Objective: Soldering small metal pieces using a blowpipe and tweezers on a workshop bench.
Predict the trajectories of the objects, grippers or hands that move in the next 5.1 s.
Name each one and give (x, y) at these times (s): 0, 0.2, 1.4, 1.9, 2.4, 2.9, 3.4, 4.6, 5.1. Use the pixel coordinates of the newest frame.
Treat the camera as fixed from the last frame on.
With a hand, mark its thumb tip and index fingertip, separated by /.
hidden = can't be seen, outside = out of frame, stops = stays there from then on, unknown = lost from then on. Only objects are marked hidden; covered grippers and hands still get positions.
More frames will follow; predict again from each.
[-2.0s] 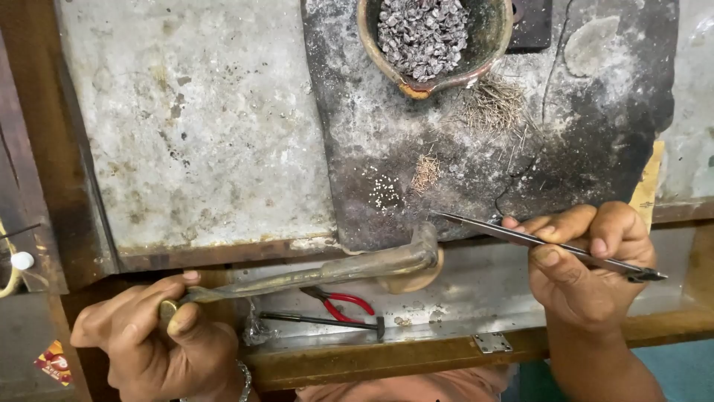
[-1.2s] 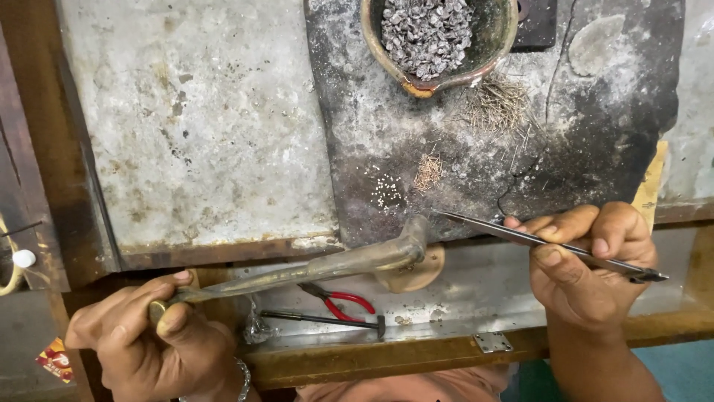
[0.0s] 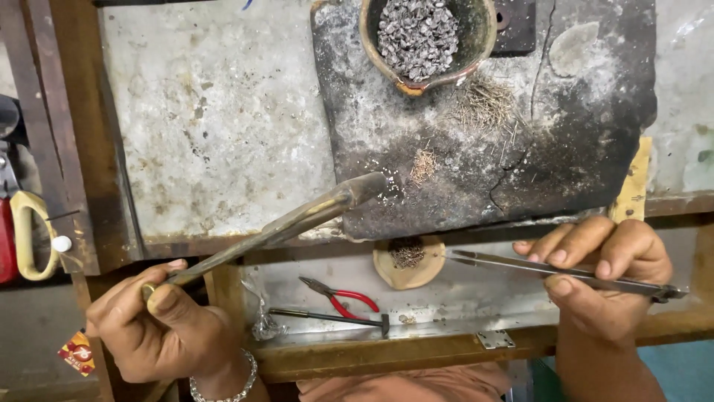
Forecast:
brass blowpipe torch: (273, 232) (272, 235) (274, 237) (289, 250) (309, 256) (315, 258) (303, 257) (320, 257) (320, 257)
long steel tweezers: (567, 274) (565, 257) (527, 240) (504, 285) (543, 246) (552, 255) (539, 258) (556, 247) (554, 240)
left hand: (153, 291)/(161, 281) (149, 297)/(153, 283) (147, 299)/(151, 286) (173, 298)/(172, 285) (196, 287)/(191, 279) (203, 281)/(196, 273) (193, 285)/(187, 277) (213, 281)/(200, 274) (211, 278)/(200, 275)
right hand: (555, 279)/(600, 273) (560, 269)/(601, 261) (510, 242)/(560, 248) (491, 306)/(518, 312) (526, 253)/(574, 249) (535, 257)/(582, 259) (520, 266)/(573, 264) (538, 256)/(582, 245) (537, 245)/(577, 236)

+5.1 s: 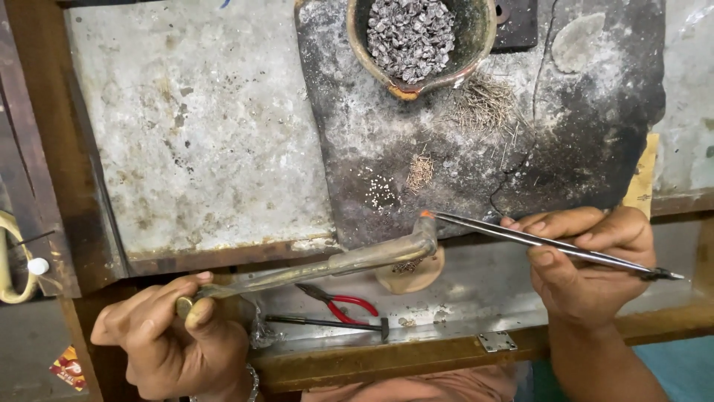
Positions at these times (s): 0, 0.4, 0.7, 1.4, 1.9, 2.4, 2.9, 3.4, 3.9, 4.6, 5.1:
brass blowpipe torch: (312, 270) (297, 265) (295, 264) (278, 271) (268, 268) (273, 258) (291, 262) (301, 261) (308, 257) (309, 274) (289, 275)
long steel tweezers: (557, 246) (556, 249) (557, 252) (560, 273) (529, 266) (552, 282) (561, 254) (555, 264) (545, 270) (549, 267) (543, 269)
left hand: (196, 300)/(186, 295) (181, 300)/(174, 297) (172, 299)/(170, 295) (164, 315)/(158, 301) (147, 329)/(143, 311) (152, 313)/(156, 304) (173, 309)/(166, 296) (187, 299)/(182, 293) (198, 299)/(188, 295) (190, 310)/(181, 295) (172, 314)/(165, 300)
right hand: (538, 251)/(581, 241) (539, 255)/(581, 245) (540, 259)/(582, 249) (537, 280)/(567, 271) (504, 270)/(531, 269) (514, 286)/(553, 277) (547, 257)/(587, 258) (544, 271)/(579, 273) (527, 277)/(563, 281) (537, 275)/(575, 277) (532, 279)/(566, 275)

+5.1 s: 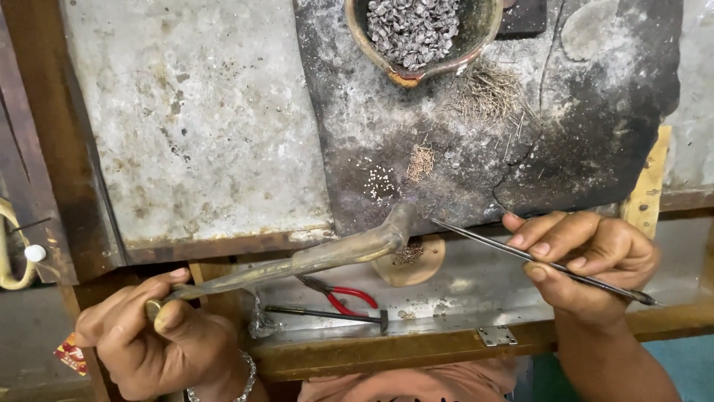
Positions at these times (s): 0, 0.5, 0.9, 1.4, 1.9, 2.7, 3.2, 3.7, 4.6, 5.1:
brass blowpipe torch: (287, 266) (304, 274) (305, 273) (306, 274) (306, 272) (306, 271) (305, 271) (287, 268) (289, 266) (294, 264)
long steel tweezers: (546, 264) (546, 263) (546, 263) (546, 263) (546, 264) (546, 264) (545, 264) (543, 264) (554, 244) (566, 247)
tiny metal workpiece: (425, 214) (425, 214) (425, 214) (425, 214) (425, 214) (425, 214) (425, 214) (425, 214) (438, 206) (446, 202)
left hand: (167, 303)/(161, 289) (186, 304)/(179, 291) (186, 301)/(179, 291) (186, 302)/(177, 291) (188, 300)/(179, 289) (186, 302)/(177, 288) (185, 303)/(178, 288) (164, 305)/(160, 292) (168, 303)/(165, 287) (174, 300)/(168, 283)
right hand: (534, 274)/(570, 270) (534, 273)/(574, 271) (530, 272)/(571, 271) (530, 274)/(569, 273) (531, 274)/(567, 272) (530, 275)/(566, 272) (530, 272)/(570, 274) (530, 274)/(566, 272) (536, 251)/(587, 253) (572, 247)/(594, 248)

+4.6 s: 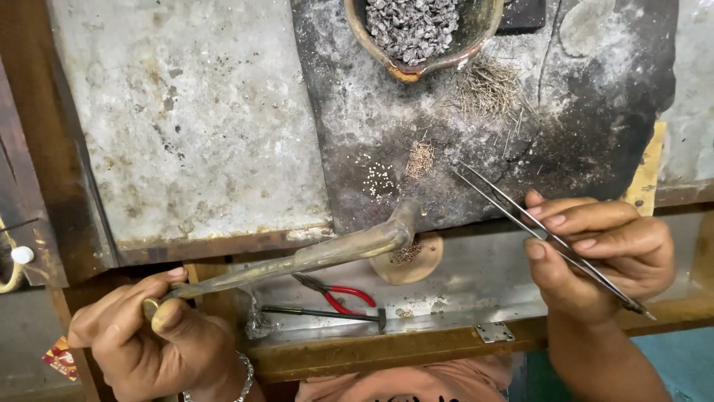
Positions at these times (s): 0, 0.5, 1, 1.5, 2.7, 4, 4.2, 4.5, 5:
brass blowpipe torch: (287, 265) (292, 263) (326, 254) (316, 253) (333, 251) (332, 249) (325, 247) (309, 247) (313, 244)
long steel tweezers: (552, 240) (564, 243) (572, 251) (556, 263) (574, 260) (562, 261) (562, 262) (562, 255) (557, 258)
left hand: (164, 305)/(160, 288) (169, 302)/(162, 283) (208, 285)/(200, 277) (201, 285)/(190, 279) (215, 286)/(205, 278) (215, 281)/(205, 275) (208, 281)/(200, 274) (193, 285)/(184, 279) (199, 276)/(192, 276)
right hand: (534, 248)/(585, 249) (570, 243)/(592, 244) (567, 253)/(609, 253) (544, 269)/(591, 276) (555, 263)/(597, 264) (547, 269)/(590, 275) (550, 269)/(588, 275) (553, 271)/(591, 263) (548, 265)/(586, 270)

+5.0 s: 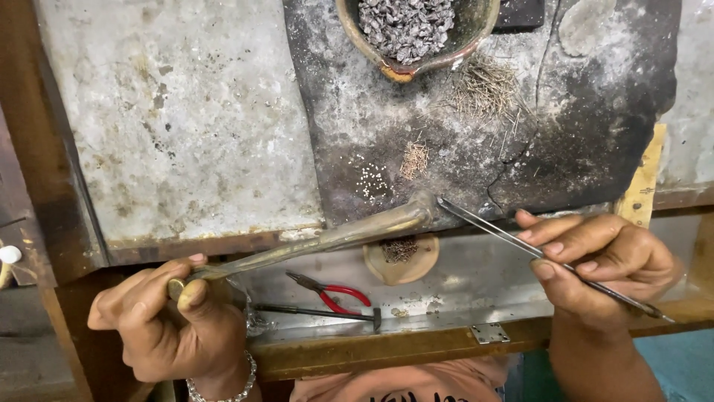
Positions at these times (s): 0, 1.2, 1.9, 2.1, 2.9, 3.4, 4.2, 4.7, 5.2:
brass blowpipe torch: (307, 246) (328, 247) (336, 257) (323, 256) (324, 256) (308, 246) (331, 249) stops
long steel tweezers: (553, 261) (562, 249) (565, 251) (564, 249) (563, 266) (559, 264) (570, 252) stops
left hand: (189, 278)/(183, 277) (210, 289)/(202, 287) (217, 301)/(207, 291) (201, 296)/(196, 292) (204, 293)/(194, 283) (186, 282)/(182, 281) (213, 282)/(201, 282) (208, 285)/(207, 280) (211, 280)/(206, 278)
right hand: (544, 269)/(582, 275) (560, 249)/(578, 257) (561, 250)/(574, 255) (560, 248)/(579, 254) (543, 276)/(588, 274) (548, 274)/(589, 277) (555, 254)/(594, 260) stops

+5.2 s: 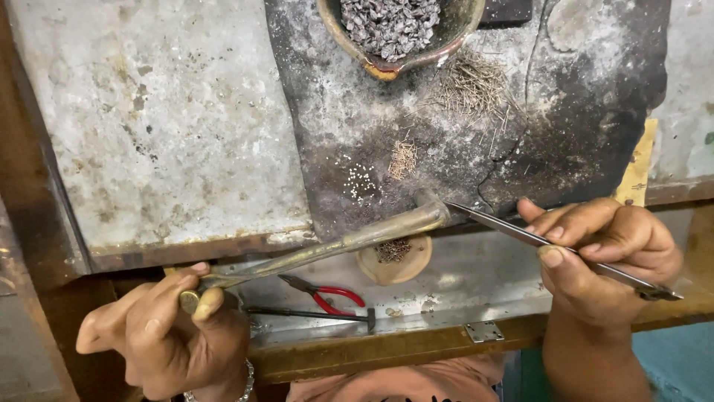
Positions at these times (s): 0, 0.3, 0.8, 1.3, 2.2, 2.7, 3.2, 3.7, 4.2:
long steel tweezers: (563, 250) (564, 252) (564, 251) (566, 253) (570, 256) (555, 262) (557, 252) stops
left hand: (194, 287)/(190, 284) (195, 288)/(194, 281) (190, 297)/(187, 289) (199, 291)/(191, 293) (206, 298)/(195, 284) (193, 297)/(178, 284) (202, 283)/(194, 282) (208, 284)/(196, 279) (197, 296)/(189, 296)
right hand: (549, 252)/(586, 258) (548, 254)/(587, 259) (549, 254)/(589, 261) (547, 256)/(587, 264) (552, 254)/(593, 257) (537, 269)/(583, 274) (545, 257)/(588, 263) (543, 257)/(588, 264) (548, 250)/(585, 258)

